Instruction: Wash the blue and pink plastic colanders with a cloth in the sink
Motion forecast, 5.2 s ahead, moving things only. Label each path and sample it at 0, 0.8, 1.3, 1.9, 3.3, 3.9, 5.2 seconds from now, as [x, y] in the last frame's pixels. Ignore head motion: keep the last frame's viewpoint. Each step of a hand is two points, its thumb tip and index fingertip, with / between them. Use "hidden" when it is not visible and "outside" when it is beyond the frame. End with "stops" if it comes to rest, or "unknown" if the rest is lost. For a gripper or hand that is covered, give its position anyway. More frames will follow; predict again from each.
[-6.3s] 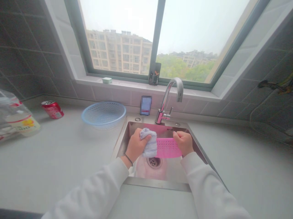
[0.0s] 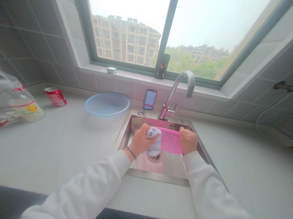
white striped cloth: [154, 141] [148, 136] [147, 136] [151, 139] [148, 135] [154, 140] [145, 131]
left hand: [155, 134]/[150, 133] [150, 129]/[144, 129] [148, 130]/[143, 129] [153, 133]/[147, 132] [148, 128]/[144, 127] [155, 133]/[150, 131] [145, 124]/[140, 125]
right hand: [181, 128]/[184, 139] [187, 128]/[190, 138] [188, 128]/[191, 139] [178, 128]/[178, 139] [181, 128]/[184, 138] [174, 129]/[176, 140] [191, 127]/[194, 138]

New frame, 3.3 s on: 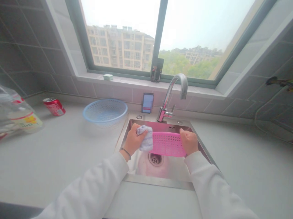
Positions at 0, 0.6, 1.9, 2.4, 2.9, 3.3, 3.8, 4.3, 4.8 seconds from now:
pink plastic colander: [166, 144] [165, 146] [169, 140] [168, 140] [169, 139] [169, 148] [168, 145] [168, 143] [163, 146]
white striped cloth: [146, 138] [153, 143] [143, 134] [143, 134] [141, 133] [155, 147] [154, 151] [152, 154] [151, 157]
left hand: [146, 131]/[142, 130] [153, 135]/[149, 134] [143, 127]/[138, 129] [142, 127]/[137, 128] [141, 126]/[135, 128] [156, 139]/[150, 138] unknown
right hand: [179, 129]/[182, 139] [172, 131]/[176, 141] [189, 128]/[192, 138] [191, 128]/[193, 138] [193, 128]/[195, 138] [175, 131]/[181, 140] unknown

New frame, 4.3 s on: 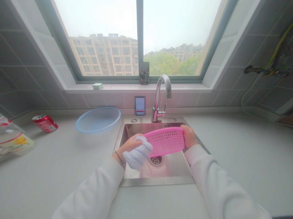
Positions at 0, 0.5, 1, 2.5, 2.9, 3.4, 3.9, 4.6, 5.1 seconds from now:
pink plastic colander: [164, 142] [159, 145] [159, 148] [161, 143] [162, 142] stops
white striped cloth: [149, 155] [148, 158] [145, 143] [146, 143] [146, 143] [145, 143] [147, 145] [146, 144] [144, 142]
right hand: [181, 126]/[182, 132] [162, 133]/[166, 141] [163, 131]/[166, 139] [169, 128]/[170, 137] [170, 128]/[171, 137] [172, 128]/[173, 137] [168, 128]/[170, 138] [173, 127]/[175, 137] [171, 127]/[172, 137]

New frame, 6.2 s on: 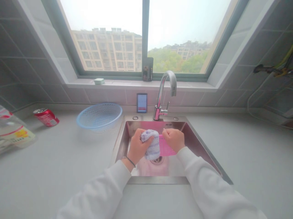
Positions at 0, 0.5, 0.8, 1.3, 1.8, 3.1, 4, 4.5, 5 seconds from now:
pink plastic colander: [164, 146] [162, 144] [161, 144] [162, 143] [162, 143] [163, 144] [162, 139] [164, 138] [165, 138]
white striped cloth: [152, 144] [147, 140] [148, 141] [145, 139] [145, 138] [148, 141] [140, 135] [138, 134] [137, 134]
left hand: [150, 136]/[145, 134] [148, 134]/[142, 133] [147, 134]/[143, 133] [145, 133]/[141, 132] [144, 132]/[139, 132] [147, 133]/[141, 133] [140, 129]/[135, 130] [137, 128]/[133, 129] [137, 127]/[133, 127]
right hand: [165, 129]/[167, 138] [167, 129]/[168, 138] [167, 129]/[168, 138] [168, 128]/[170, 138] [171, 127]/[175, 137] [172, 127]/[178, 136] [178, 125]/[183, 134] [182, 124]/[187, 133] [184, 124]/[186, 132]

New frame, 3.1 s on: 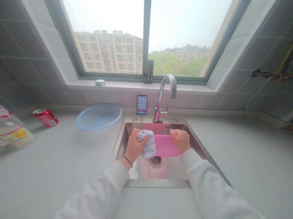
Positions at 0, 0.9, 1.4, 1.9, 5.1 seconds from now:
pink plastic colander: [163, 146] [162, 142] [163, 140] [164, 140] hidden
white striped cloth: [148, 144] [139, 137] [137, 136] [137, 136] hidden
left hand: [146, 136]/[141, 135] [139, 131]/[134, 132] [137, 130]/[132, 131] [137, 129]/[132, 129] unknown
right hand: [172, 130]/[178, 138] [177, 127]/[182, 136] [181, 126]/[187, 135] [184, 126]/[185, 135] unknown

